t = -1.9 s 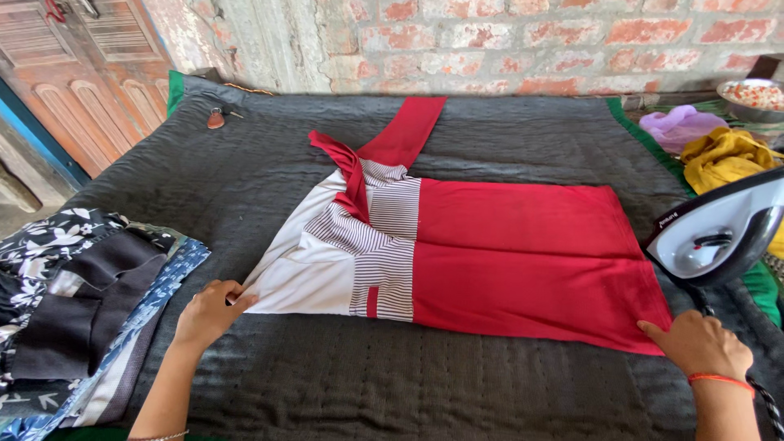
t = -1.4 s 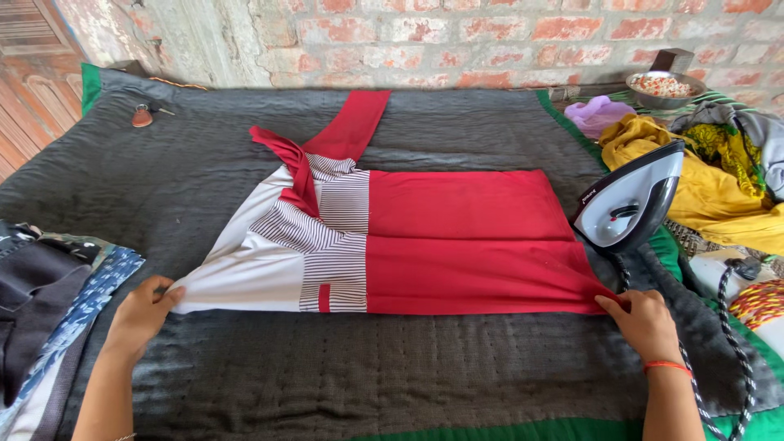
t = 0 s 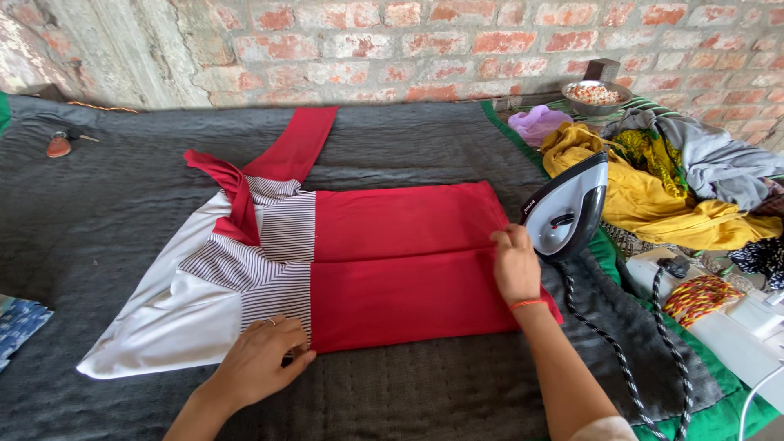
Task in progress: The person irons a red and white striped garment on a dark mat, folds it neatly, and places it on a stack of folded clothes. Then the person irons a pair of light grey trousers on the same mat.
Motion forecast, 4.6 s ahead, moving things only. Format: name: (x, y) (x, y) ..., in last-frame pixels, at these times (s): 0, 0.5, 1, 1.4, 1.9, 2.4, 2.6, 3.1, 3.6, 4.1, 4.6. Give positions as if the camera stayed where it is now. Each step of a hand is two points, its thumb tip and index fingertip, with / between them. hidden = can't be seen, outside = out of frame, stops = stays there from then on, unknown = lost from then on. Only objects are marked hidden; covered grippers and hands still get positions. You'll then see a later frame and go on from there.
red and white striped long-sleeve shirt: (343, 267) (333, 267) (340, 267) (334, 263) (333, 262) (343, 270) (341, 268) (326, 269) stops
left hand: (310, 355)/(297, 355) (318, 330)/(316, 294) (225, 210)/(216, 205) (254, 177)/(249, 175) (258, 289)/(263, 256) (215, 269)/(221, 260) (213, 277)/(227, 261) (203, 270)/(200, 264) (205, 257)/(201, 244) (180, 280)/(176, 269) (212, 286)/(203, 263)
right hand: (498, 248)/(493, 237) (452, 286)/(470, 253) (392, 272)/(400, 250) (394, 265)/(402, 245) (391, 262)/(393, 245) (455, 251)/(456, 241) (493, 266)/(484, 251) (486, 229)/(493, 208) (453, 258)/(444, 231) (476, 295)/(467, 270) (461, 298)/(456, 279)

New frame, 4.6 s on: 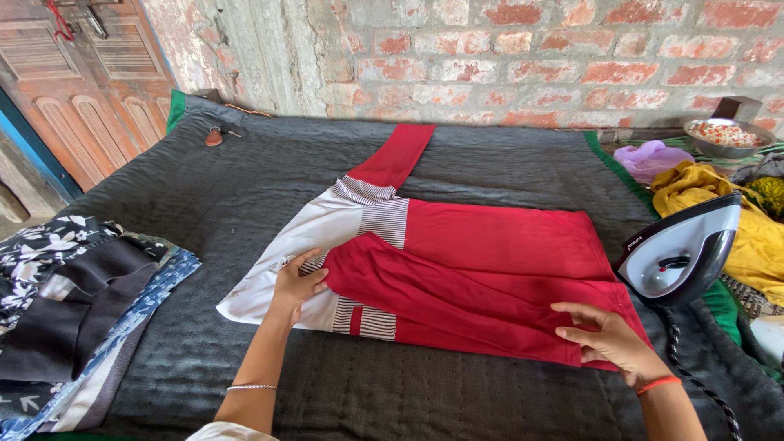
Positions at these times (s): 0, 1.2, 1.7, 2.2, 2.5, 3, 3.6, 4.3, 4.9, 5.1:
left hand: (328, 273)/(322, 253) (296, 286)/(285, 267) (306, 268)/(308, 251) (307, 269)/(308, 257) (304, 281)/(300, 257) (296, 276)/(298, 267) (289, 296)/(294, 292) (294, 300)/(295, 296) (349, 261)/(341, 253) (392, 279)/(384, 248)
right hand: (560, 332)/(554, 312) (602, 338)/(604, 319) (409, 242)/(410, 230) (402, 239)/(402, 234) (377, 303)/(384, 289) (500, 325)/(490, 311) (631, 367)/(603, 344) (588, 302)/(587, 289) (567, 339)/(586, 306) (556, 311)/(575, 284)

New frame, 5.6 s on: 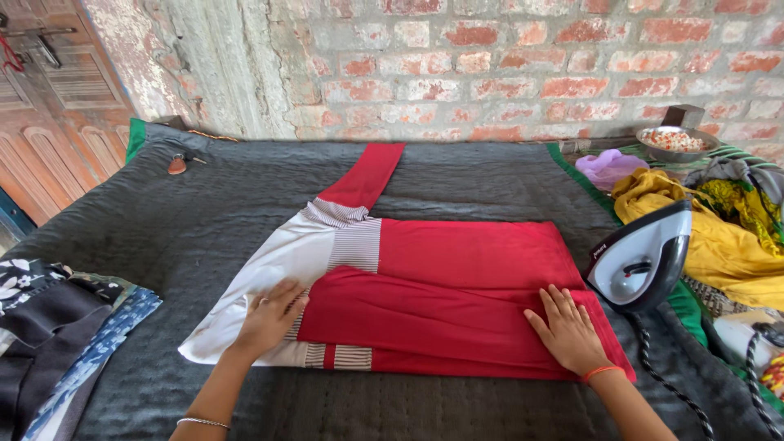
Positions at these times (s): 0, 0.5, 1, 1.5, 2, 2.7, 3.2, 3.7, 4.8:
red and white striped long-sleeve shirt: (404, 296) (404, 291) (403, 292) (408, 274) (404, 288) (415, 321) (387, 320) (412, 321) (401, 324)
left hand: (306, 301)/(303, 285) (327, 231)/(325, 224) (345, 203)/(325, 204) (321, 177)/(323, 178) (311, 185)/(313, 178) (278, 326)/(282, 314) (203, 351)/(220, 346) (284, 254)/(267, 264) (367, 216)/(373, 206)
right hand: (526, 316)/(540, 288) (436, 288)/(445, 265) (439, 291)/(447, 265) (474, 239)/(464, 217) (525, 222)/(524, 222) (584, 330)/(572, 317) (573, 347)/(576, 342) (498, 303)/(498, 295) (493, 303)/(492, 299)

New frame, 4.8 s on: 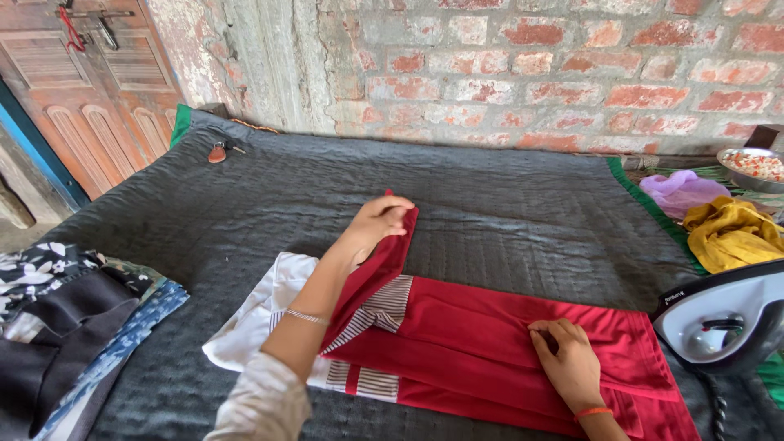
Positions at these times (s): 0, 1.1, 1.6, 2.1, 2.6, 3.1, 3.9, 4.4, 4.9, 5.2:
red and white striped long-sleeve shirt: (429, 343) (438, 364) (433, 369) (440, 348) (437, 338) (435, 348) (433, 339) (435, 340) (437, 334) (442, 343)
left hand: (400, 224)/(406, 213) (306, 381)/(328, 370) (275, 367)/(281, 353) (292, 260)/(292, 275) (314, 252)/(320, 258) (314, 250)/(319, 259) (287, 323)/(284, 306) (297, 283)/(299, 281) (322, 253)/(322, 251) (334, 248)/(338, 247)
right hand: (535, 334)/(533, 329) (478, 372)/(455, 338) (486, 328)/(485, 321) (612, 254)/(612, 243) (420, 354)/(417, 327) (414, 268)/(412, 262) (517, 297)/(538, 274) (587, 265)/(581, 265) (580, 284)/(588, 289) (433, 346)/(431, 347)

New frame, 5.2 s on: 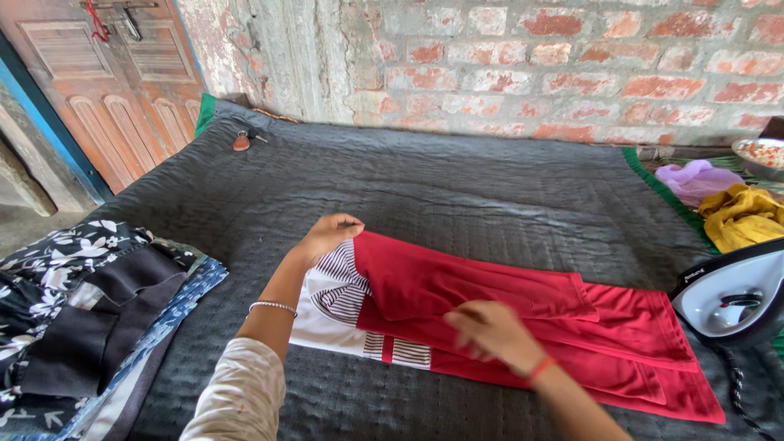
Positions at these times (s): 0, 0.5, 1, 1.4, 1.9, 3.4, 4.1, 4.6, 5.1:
left hand: (362, 228)/(365, 227) (360, 221)/(364, 223) (353, 235)/(359, 237) (335, 274)/(338, 272) (334, 272)/(334, 270) (374, 337)/(366, 326) (323, 256)/(332, 246) (322, 252)/(325, 252) (339, 254)/(343, 248)
right hand: (457, 318)/(454, 321) (402, 299)/(402, 309) (436, 277)/(427, 276) (403, 323)/(403, 332) (574, 280)/(598, 271) (585, 308)/(601, 293) (512, 291)/(509, 274) (423, 337)/(417, 318) (568, 303)/(571, 291)

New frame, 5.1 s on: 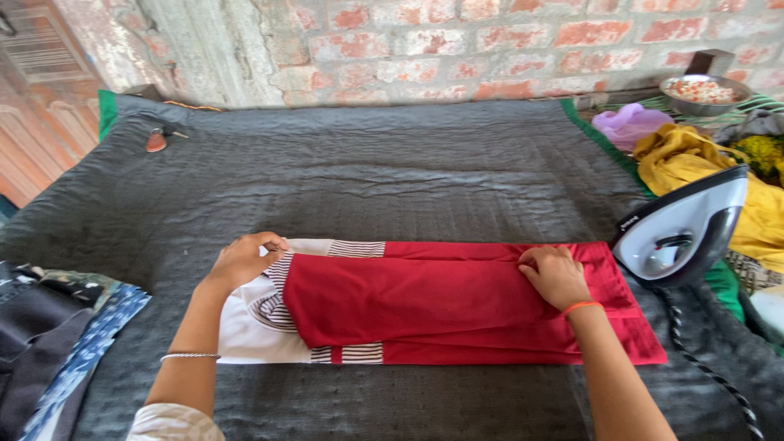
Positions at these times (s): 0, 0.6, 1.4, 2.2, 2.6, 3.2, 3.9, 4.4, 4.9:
red and white striped long-sleeve shirt: (414, 301) (407, 303) (405, 299) (409, 307) (364, 305) (347, 307) (345, 300) (353, 300) (355, 312)
left hand: (280, 254)/(285, 247) (358, 284)/(356, 259) (397, 305)/(393, 281) (516, 262)/(537, 266) (389, 252)/(438, 242) (333, 281)/(373, 266) (458, 324)/(447, 334) (484, 341)/(478, 351) (416, 339)/(392, 311)
right hand: (523, 268)/(525, 255) (473, 280)/(482, 251) (586, 296)/(620, 301) (583, 261)/(581, 256) (416, 235)/(434, 223) (429, 266)/(434, 251) (441, 248)/(445, 245) (476, 224)/(471, 229) (463, 261)/(463, 258)

